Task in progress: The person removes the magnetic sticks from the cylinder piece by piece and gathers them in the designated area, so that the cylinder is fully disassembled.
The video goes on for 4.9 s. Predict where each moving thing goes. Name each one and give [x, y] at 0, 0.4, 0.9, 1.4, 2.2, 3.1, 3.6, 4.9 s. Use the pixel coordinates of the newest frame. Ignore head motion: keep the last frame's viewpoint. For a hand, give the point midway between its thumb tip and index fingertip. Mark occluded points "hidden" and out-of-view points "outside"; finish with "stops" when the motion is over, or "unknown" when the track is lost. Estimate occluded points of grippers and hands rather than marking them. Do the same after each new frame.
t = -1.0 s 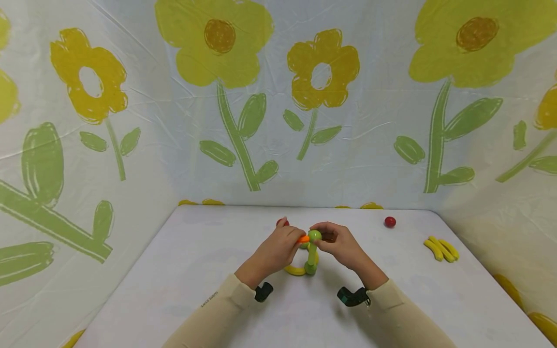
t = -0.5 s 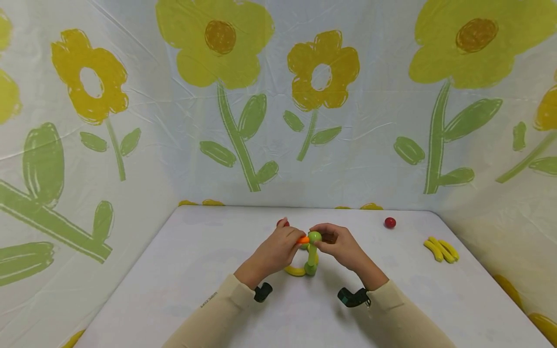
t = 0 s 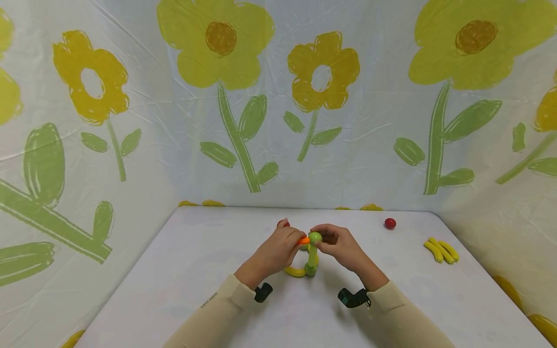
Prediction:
green magnetic ball: [315, 238] [316, 237] [320, 238] [309, 239] [310, 238] [350, 212] [396, 210] hidden
orange curved stick: [304, 241] [303, 240] [300, 244] [294, 241] [285, 237] stops
left hand: [305, 243] [303, 243] [297, 245] [292, 247] [303, 249] [315, 255] stops
right hand: [313, 239] [316, 239] [317, 238] [309, 240] [309, 239] [349, 213] [399, 210] [397, 216]

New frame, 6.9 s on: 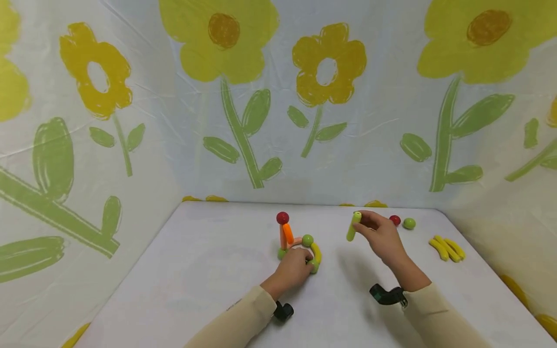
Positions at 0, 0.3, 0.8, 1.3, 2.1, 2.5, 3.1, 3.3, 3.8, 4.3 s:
light green straight stick: [353, 226] [387, 230] [417, 240] [426, 242] [437, 253] stops
orange curved stick: [287, 234] [287, 234] [287, 234] [287, 234] [287, 234] [287, 234] [291, 244] [293, 246] [305, 247] [306, 244]
red magnetic ball: [282, 217] [282, 217] [282, 217] [282, 217] [282, 217] [282, 217] [281, 230] [282, 234] [296, 235] [297, 233]
pink straight stick: [283, 237] [283, 237] [283, 237] [283, 237] [283, 237] [283, 237] [284, 249] [285, 253] [296, 255] [297, 251]
green magnetic ball: [307, 240] [307, 240] [307, 240] [307, 240] [307, 240] [307, 240] [299, 243] [297, 242] [290, 244] hidden
left hand: [315, 265] [316, 266] [316, 266] [315, 266] [316, 266] [316, 266] [278, 259] [289, 259] [302, 261] [302, 256]
right hand: [357, 220] [388, 220] [426, 242] [436, 245] [328, 247] [316, 251] [311, 249] [308, 249] [304, 245] [308, 241]

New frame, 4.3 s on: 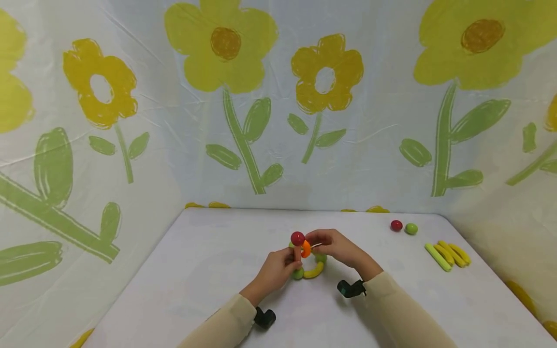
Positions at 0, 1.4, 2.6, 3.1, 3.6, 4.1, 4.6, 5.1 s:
orange curved stick: [306, 248] [314, 241] [404, 244] [422, 250] [426, 253] [430, 257] stops
left hand: [303, 262] [304, 239] [305, 239] [305, 239] [304, 239] [303, 238] [303, 262] [305, 261]
right hand: [309, 246] [314, 245] [410, 249] [430, 256] [401, 242] [302, 236] [299, 238] [300, 241]

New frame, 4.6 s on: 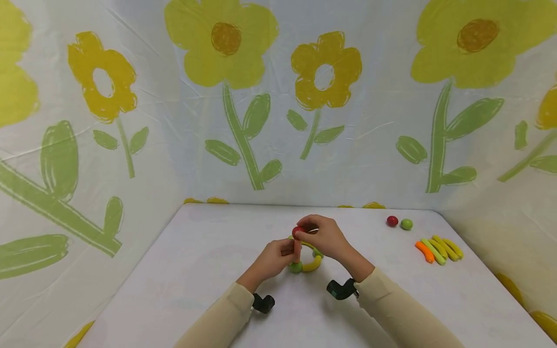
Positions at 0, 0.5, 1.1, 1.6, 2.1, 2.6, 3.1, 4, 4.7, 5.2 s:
red magnetic ball: [298, 232] [302, 233] [324, 209] [376, 217] [397, 229] stops
green magnetic ball: hidden hidden [293, 238] [293, 238] [293, 238] [293, 238] [293, 238] [293, 238] [282, 243] [282, 244]
left hand: [301, 256] [303, 255] [305, 253] [305, 253] [305, 254] [304, 254] [305, 254] [305, 258] [299, 269] [304, 269]
right hand: [297, 232] [299, 235] [324, 211] [376, 217] [401, 233] [402, 231] [384, 217] [299, 245] [303, 245] [304, 248]

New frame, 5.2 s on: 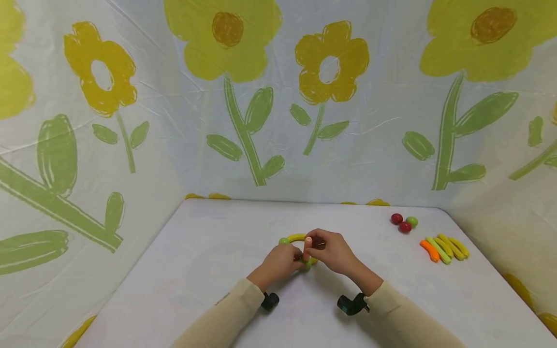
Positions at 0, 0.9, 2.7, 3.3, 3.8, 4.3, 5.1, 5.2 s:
pink straight stick: [307, 248] [352, 231] hidden [429, 256] stops
green magnetic ball: [284, 242] [284, 243] [283, 242] [284, 242] [281, 247] [293, 271] [297, 273] [297, 273]
ring of curved sticks and green balls: [299, 249] [300, 250] [300, 249] [300, 249] [297, 250] [305, 262] stops
left hand: [307, 267] [307, 266] [306, 266] [306, 267] [307, 270] [298, 276] stops
right hand: [306, 246] [349, 221] unknown

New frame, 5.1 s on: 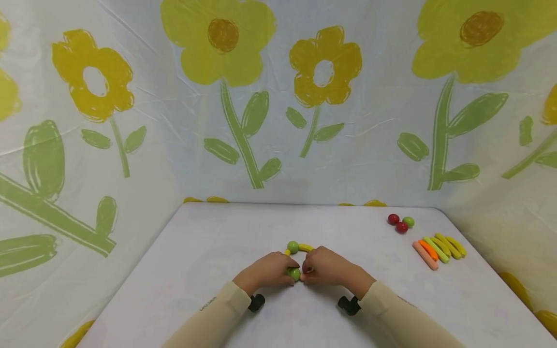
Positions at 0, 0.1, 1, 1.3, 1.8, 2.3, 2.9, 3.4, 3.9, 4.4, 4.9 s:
green magnetic ball: [295, 275] [295, 274] [305, 273] [310, 270] [307, 271] [306, 264] [318, 262] [360, 227] [369, 226] [377, 226] [385, 225]
ring of curved sticks and green balls: [301, 259] [301, 259] [303, 251] [303, 250] [305, 252] [296, 253] stops
left hand: [297, 281] [298, 281] [305, 283] [310, 281] [302, 273] [286, 266] [285, 269] stops
right hand: [304, 280] [305, 280] [326, 260] [318, 266] [308, 272] [307, 267] [319, 264] [361, 229] [384, 223] [387, 224] [339, 230]

